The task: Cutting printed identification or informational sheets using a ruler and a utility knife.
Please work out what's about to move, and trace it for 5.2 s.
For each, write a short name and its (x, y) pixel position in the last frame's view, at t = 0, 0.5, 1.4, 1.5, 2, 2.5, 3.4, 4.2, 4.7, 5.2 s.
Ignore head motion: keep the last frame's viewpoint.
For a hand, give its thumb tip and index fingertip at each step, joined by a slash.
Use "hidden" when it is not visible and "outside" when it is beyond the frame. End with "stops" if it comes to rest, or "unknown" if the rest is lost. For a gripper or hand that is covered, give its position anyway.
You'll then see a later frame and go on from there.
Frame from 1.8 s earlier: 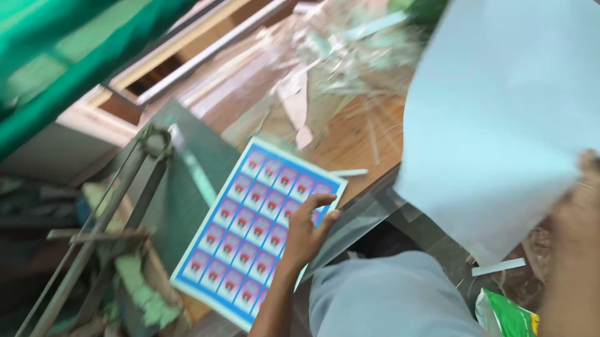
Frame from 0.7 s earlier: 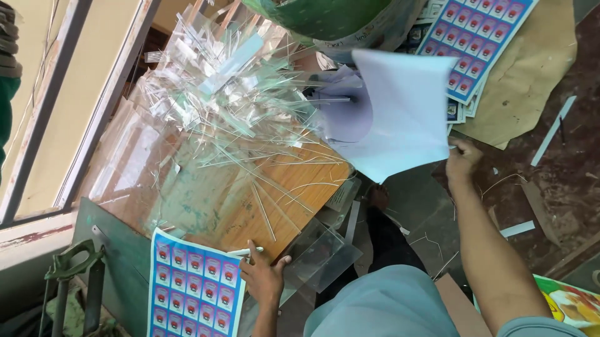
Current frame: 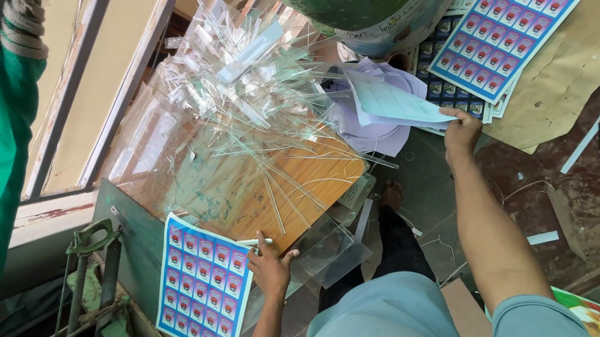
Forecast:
large white backing paper: (394, 101) (378, 104) hidden hidden hidden hidden hidden hidden hidden hidden
laminated blue sheet of printed cards: (204, 283) (204, 283) (187, 329) outside outside outside (139, 306) (169, 303) (199, 277) (214, 253)
long steel ruler: (165, 242) (165, 242) (165, 242) (165, 242) (165, 242) (165, 242) (165, 242) (165, 242) (184, 248) (182, 260)
white utility knife: (255, 242) (255, 242) (241, 245) (243, 239) (219, 257) (263, 258) (264, 224) (241, 223) (272, 202) (289, 182)
left hand: (298, 252)/(257, 232) (296, 256)/(248, 239) outside outside outside outside (221, 284)/(228, 275) outside outside outside
right hand: (454, 124)/(440, 110) (427, 134)/(445, 114) (240, 263)/(219, 254) (242, 260)/(226, 250) (210, 288)/(214, 287) (251, 287)/(255, 271) (261, 253)/(261, 245) (228, 260)/(235, 263) (258, 241)/(270, 247) (278, 222)/(296, 229)

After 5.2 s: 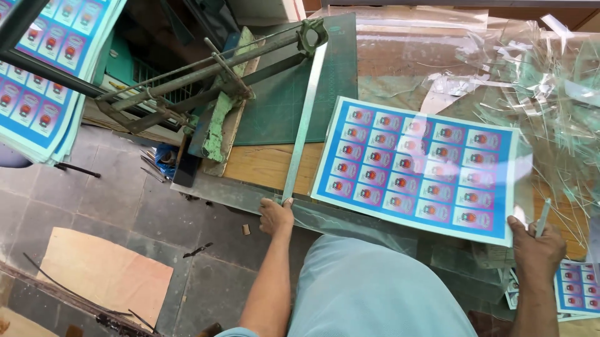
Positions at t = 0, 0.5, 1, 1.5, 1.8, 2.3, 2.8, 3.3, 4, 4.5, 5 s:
laminated blue sheet of printed cards: (415, 168) (378, 165) (329, 158) (325, 154) (323, 159) stops
long steel ruler: (305, 122) (301, 142) (337, 118) (378, 109) (406, 114) (423, 112) (447, 101) (450, 101) (445, 103) (441, 101) (440, 100)
white utility knife: (543, 218) (497, 196) (406, 191) (422, 184) (420, 185) (404, 216) (401, 230) stops
left hand: (289, 200)/(270, 202) (244, 237)/(243, 239) (294, 223)/(297, 227) (356, 203)/(357, 203) (397, 216)/(396, 213) (399, 161)/(400, 123) (395, 172)/(391, 122) stops
right hand: (510, 223)/(525, 243) (467, 202)/(477, 210) (412, 196)/(420, 197) (409, 182)/(407, 181) (410, 189)/(410, 185) (408, 220)/(415, 205) (398, 231)/(413, 218) (395, 228)/(409, 221) stops

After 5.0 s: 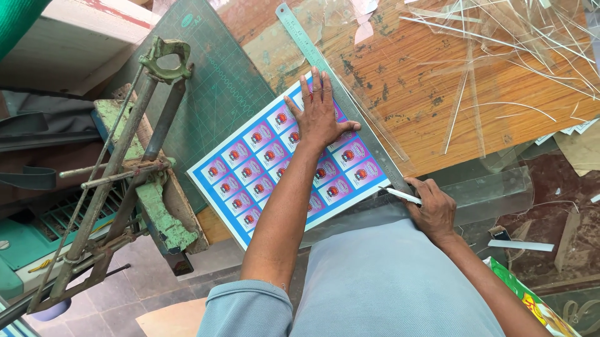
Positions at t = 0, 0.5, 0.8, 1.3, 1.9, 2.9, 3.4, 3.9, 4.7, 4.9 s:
long steel ruler: (347, 106) (343, 106) (342, 104) (340, 114) (330, 107) (342, 123) (343, 120) (347, 104) (339, 107) (339, 107)
white utility knife: (403, 195) (401, 192) (402, 190) (361, 108) hidden hidden (404, 194) (418, 152) (400, 145) (422, 106)
clear plastic offcut strip: hidden hidden hidden hidden hidden hidden hidden (375, 114) (360, 104) (355, 80)
left hand: (363, 133)/(324, 74) (360, 131)/(323, 78) (361, 134)/(320, 77) (358, 136)/(314, 76) (352, 136)/(313, 78) (352, 138)/(312, 77) (346, 134)/(306, 76) (323, 113)/(293, 83) (333, 96)/(298, 76) (336, 98)/(297, 77)
right hand: (399, 198)/(407, 178) (394, 194)/(404, 178) (394, 191)/(402, 176) (365, 113)/(364, 102) (326, 85)/(319, 65) (381, 175)/(372, 151) (407, 202)/(403, 181) (398, 157)/(412, 150) (390, 146)/(400, 146) (412, 114)/(413, 106)

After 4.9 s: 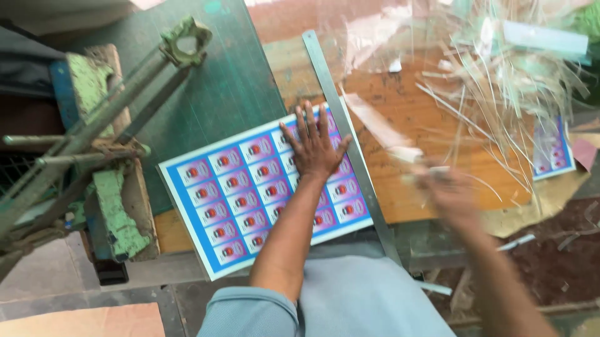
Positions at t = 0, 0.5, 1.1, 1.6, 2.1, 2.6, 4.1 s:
laminated blue sheet of printed cards: (272, 190) (272, 190) (272, 190) (272, 190) (283, 197) (281, 133) (290, 158)
long steel ruler: (352, 148) (352, 148) (352, 148) (347, 136) (379, 169) (435, 166) (358, 138)
white utility knife: (433, 171) (550, 70) (463, 161) (396, 231) (426, 269) (452, 297) (392, 248)
left hand: (351, 136)/(320, 104) (343, 134)/(315, 106) (340, 125)/(316, 98) (330, 119)/(312, 93) (295, 151)/(277, 127) (219, 111)/(215, 107) unknown
right hand: (424, 175)/(424, 168) (533, 70)/(544, 84) (490, 86)/(494, 94) (383, 230)/(397, 224) (412, 261)/(413, 253) (434, 276)/(437, 261) (387, 244)/(395, 227)

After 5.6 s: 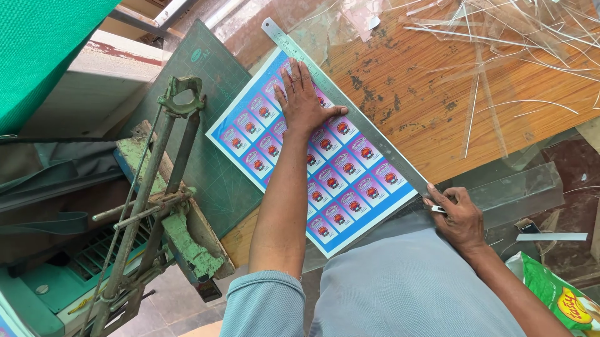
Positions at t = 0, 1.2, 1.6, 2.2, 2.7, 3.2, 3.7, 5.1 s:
long steel ruler: (349, 112) (348, 123) (333, 124) (324, 119) (323, 119) (326, 121) (326, 120) (341, 124)
white utility knife: (437, 209) (441, 168) (333, 88) (293, 62) (283, 65) hidden hidden hidden
right hand: (425, 206)/(427, 187) (427, 175)/(433, 148) (333, 92)/(329, 89) (298, 67)/(296, 61) (290, 74)/(284, 60) (289, 75)/(286, 62) (307, 90)/(299, 76) (406, 194)/(392, 174)

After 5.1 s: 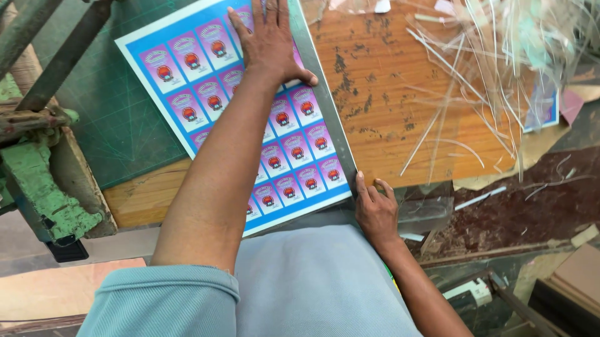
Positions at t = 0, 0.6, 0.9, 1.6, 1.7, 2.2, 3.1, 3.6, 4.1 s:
laminated blue sheet of printed cards: (246, 117) (246, 117) (276, 114) (214, 88) (224, 109) (229, 159) stops
long steel ruler: (323, 98) (334, 85) (344, 81) (392, 80) (389, 81) (381, 87) (274, 87) (274, 69) (273, 81)
white utility knife: hidden (393, 208) (397, 200) (430, 207) (423, 207) (412, 198) (365, 130) (404, 45) (496, 127)
left hand: (314, 88)/outside (310, 63)/outside (267, 44)/outside (72, 72)/(33, 47) (92, 122)/(61, 100) (142, 228)/(133, 228) (292, 138)/(266, 102) (287, 132)/(266, 100) (277, 128)/(270, 100)
right hand: (363, 194)/(359, 172) (391, 219)/(393, 199) (380, 203)/(399, 193) (413, 200)/(421, 193) (408, 200)/(418, 183) (392, 195)/(402, 171) (344, 133)/(358, 130) (388, 54)/(395, 58) (479, 130)/(496, 130)

